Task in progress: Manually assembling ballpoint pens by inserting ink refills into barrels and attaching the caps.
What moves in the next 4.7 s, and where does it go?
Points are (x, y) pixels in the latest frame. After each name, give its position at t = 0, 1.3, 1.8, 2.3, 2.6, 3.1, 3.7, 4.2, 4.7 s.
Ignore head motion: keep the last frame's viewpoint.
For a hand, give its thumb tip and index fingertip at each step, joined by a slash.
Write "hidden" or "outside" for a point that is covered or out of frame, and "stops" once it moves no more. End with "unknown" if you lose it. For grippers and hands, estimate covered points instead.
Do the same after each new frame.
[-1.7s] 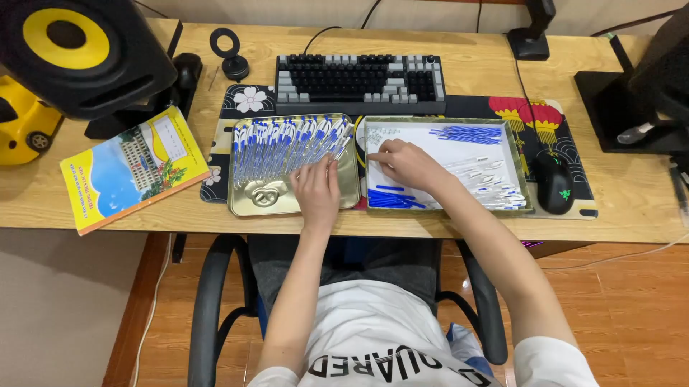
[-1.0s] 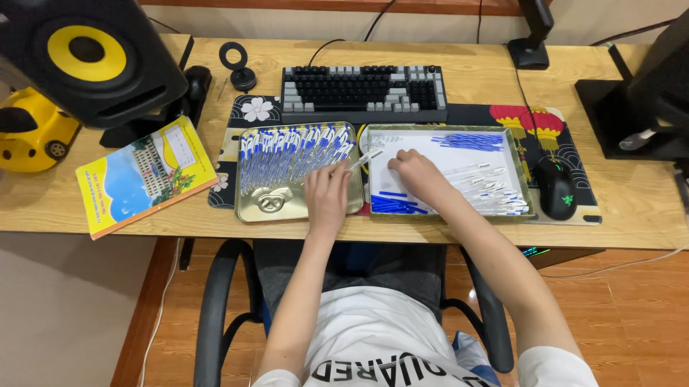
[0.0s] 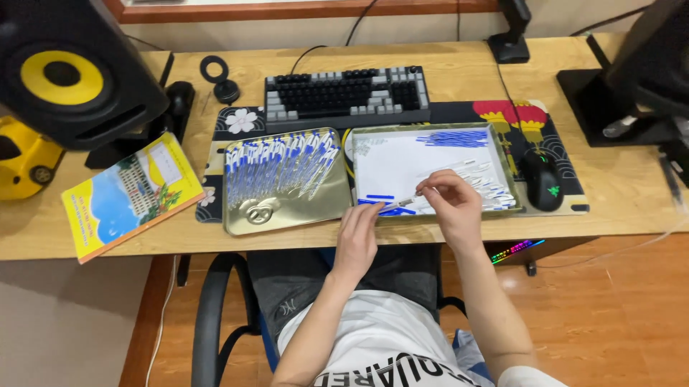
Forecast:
clear pen barrel with white clip: (396, 204) (375, 199) (365, 198) (367, 200) (369, 201) (364, 195) (354, 176) (356, 178) (359, 179)
thin blue ink refill: hidden hidden (443, 145) (411, 160) (428, 167) (391, 181) hidden hidden hidden
blue pen plunger cap: hidden hidden hidden hidden hidden hidden (382, 196) (390, 170) (388, 169)
left hand: (370, 217)/(384, 204) (364, 210)/(370, 198) (360, 211)/(361, 200) (361, 208)/(363, 197) (363, 209)/(365, 199) (356, 204)/(356, 193) (345, 185)/(348, 177) stops
right hand: (424, 189)/(427, 184) (453, 147)/(453, 147) (445, 158)/(447, 149) (420, 176)/(414, 169) (418, 175)/(423, 166) (388, 191)/(381, 173) (384, 199)/(381, 193) (388, 177)/(386, 165) (387, 172)/(389, 162)

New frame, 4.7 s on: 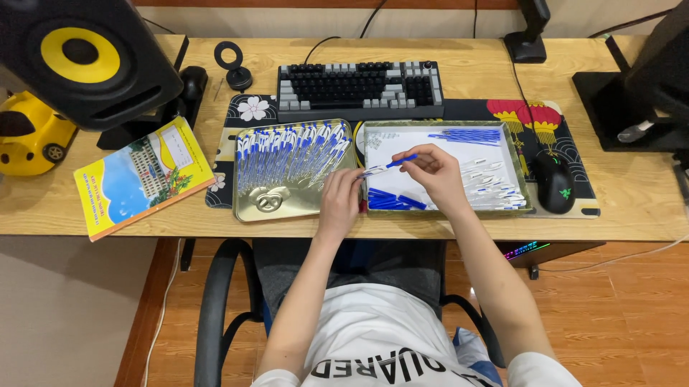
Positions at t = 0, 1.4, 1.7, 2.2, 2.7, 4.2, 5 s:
blue pen plunger cap: (403, 161) (383, 158) (384, 160) hidden hidden hidden hidden
right hand: (401, 165)/(404, 155) (399, 173)/(389, 154) (401, 173)/(389, 159) (399, 176)/(387, 164) (405, 167)/(392, 163) (404, 176)/(394, 174) (406, 174)/(392, 158)

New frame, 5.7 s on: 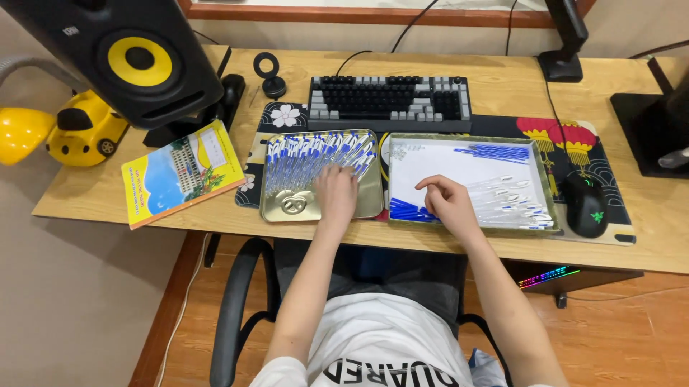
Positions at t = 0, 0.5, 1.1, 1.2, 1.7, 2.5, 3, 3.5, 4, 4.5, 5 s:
clear pen barrel with white clip: hidden hidden (470, 201) (470, 201) (387, 192) (369, 184) (372, 184) (373, 184) (389, 193) (397, 193) (399, 194)
left hand: (356, 180)/(354, 174) (363, 175)/(354, 165) (372, 192)/(377, 184) (372, 192)/(378, 183) (388, 188)/(396, 189) (370, 187)/(370, 185) (372, 188)/(371, 185) (376, 190)/(374, 186) (391, 196)/(390, 191) (398, 199)/(398, 191) (398, 198)/(401, 189)
right hand: (431, 190)/(417, 187) (433, 189)/(419, 186) (479, 205)/(475, 201) (478, 204)/(475, 199) (400, 222)/(386, 209) (403, 157)/(403, 145) (410, 158)/(405, 147) (402, 151)/(400, 143) (404, 185)/(404, 178) (416, 180)/(415, 173) (413, 185)/(415, 177)

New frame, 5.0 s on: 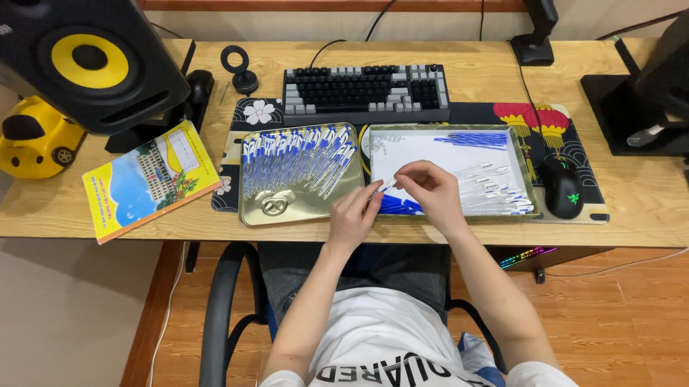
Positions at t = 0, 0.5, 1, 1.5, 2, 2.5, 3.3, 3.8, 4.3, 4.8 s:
clear pen barrel with white clip: (382, 188) (381, 190) (379, 191) (374, 184) (373, 179) (349, 173) (364, 187) (365, 184) (365, 184) (361, 194)
thin blue ink refill: hidden hidden hidden hidden hidden (461, 141) (552, 156) (556, 179) (561, 181) (566, 181)
left hand: (382, 193)/(384, 183) (383, 196)/(384, 185) (382, 196)/(384, 185) (380, 191)/(378, 180) (374, 183)/(377, 171) (350, 179)/(352, 168) (367, 191)/(366, 183) (365, 192)/(364, 182) (365, 192)/(364, 183) (368, 195)/(365, 189)
right hand: (396, 178)/(397, 170) (400, 180)/(401, 174) (393, 181)/(395, 173) (442, 168)/(437, 160) (441, 174)/(438, 170) (465, 144)/(461, 137) (557, 146)/(565, 145) (548, 172)/(563, 158) (558, 175)/(573, 160) (579, 167)/(586, 146)

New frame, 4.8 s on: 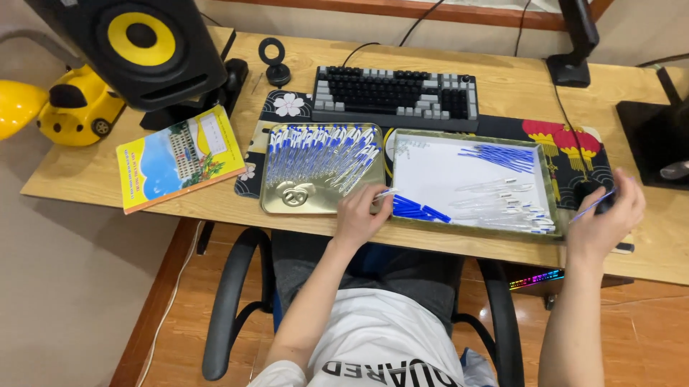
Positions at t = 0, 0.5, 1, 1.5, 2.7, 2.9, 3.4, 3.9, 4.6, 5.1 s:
clear pen barrel with white clip: (382, 195) (405, 197) (397, 192) (404, 196) (407, 195) (409, 195) (406, 198) (406, 197) (410, 197) (412, 200)
thin blue ink refill: (592, 205) (480, 177) (469, 180) (459, 192) hidden hidden hidden hidden hidden hidden
blue pen plunger cap: hidden hidden hidden hidden (428, 205) (429, 199) (449, 189) (425, 195) (438, 195) (435, 198)
left hand: (389, 196)/(387, 190) (418, 200)/(411, 194) (410, 194)/(401, 190) (415, 200)/(408, 195) (416, 198)/(409, 194) (417, 200)/(411, 195) (415, 200)/(412, 191) (413, 201)/(409, 193) stops
right hand: (607, 192)/(618, 172) (466, 181)/(464, 173) (460, 191)/(444, 177) (494, 187)/(468, 192) (426, 211)/(426, 206) (426, 206)/(424, 200) (435, 187)/(429, 182) (426, 199)/(422, 188) (436, 199)/(433, 191) (434, 202)/(428, 196)

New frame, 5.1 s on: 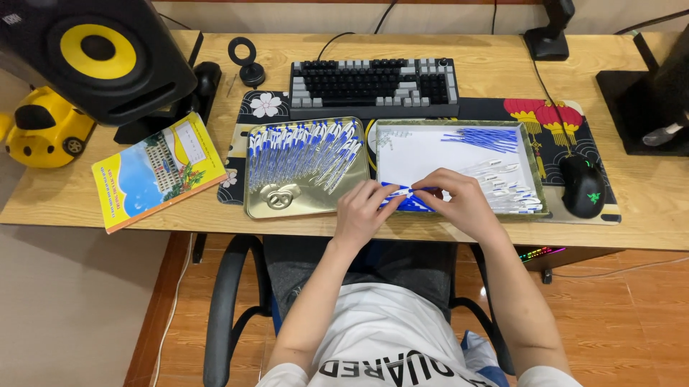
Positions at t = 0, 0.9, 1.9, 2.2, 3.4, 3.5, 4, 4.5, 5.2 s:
clear pen barrel with white clip: (396, 193) (387, 189) (374, 173) (379, 176) (391, 174) (390, 174) (391, 166) (398, 169) (418, 191)
blue pen plunger cap: (419, 189) (414, 182) (391, 164) (397, 168) (410, 168) (409, 166) (410, 159) (420, 161) (454, 181)
left hand: (402, 195)/(396, 190) (397, 193)/(389, 184) (380, 180)/(368, 172) (382, 183)/(373, 179) (396, 182)/(379, 168) (395, 178)/(377, 161) (393, 172)/(381, 167) (402, 174)/(385, 156) (400, 200)/(403, 192)
right hand: (418, 194)/(411, 188) (431, 189)/(423, 173) (398, 225)/(389, 222) (399, 224)/(390, 206) (416, 214)/(408, 192) (407, 219)/(396, 216) (400, 223)/(388, 222) (401, 223)/(389, 208) (446, 185)/(447, 179)

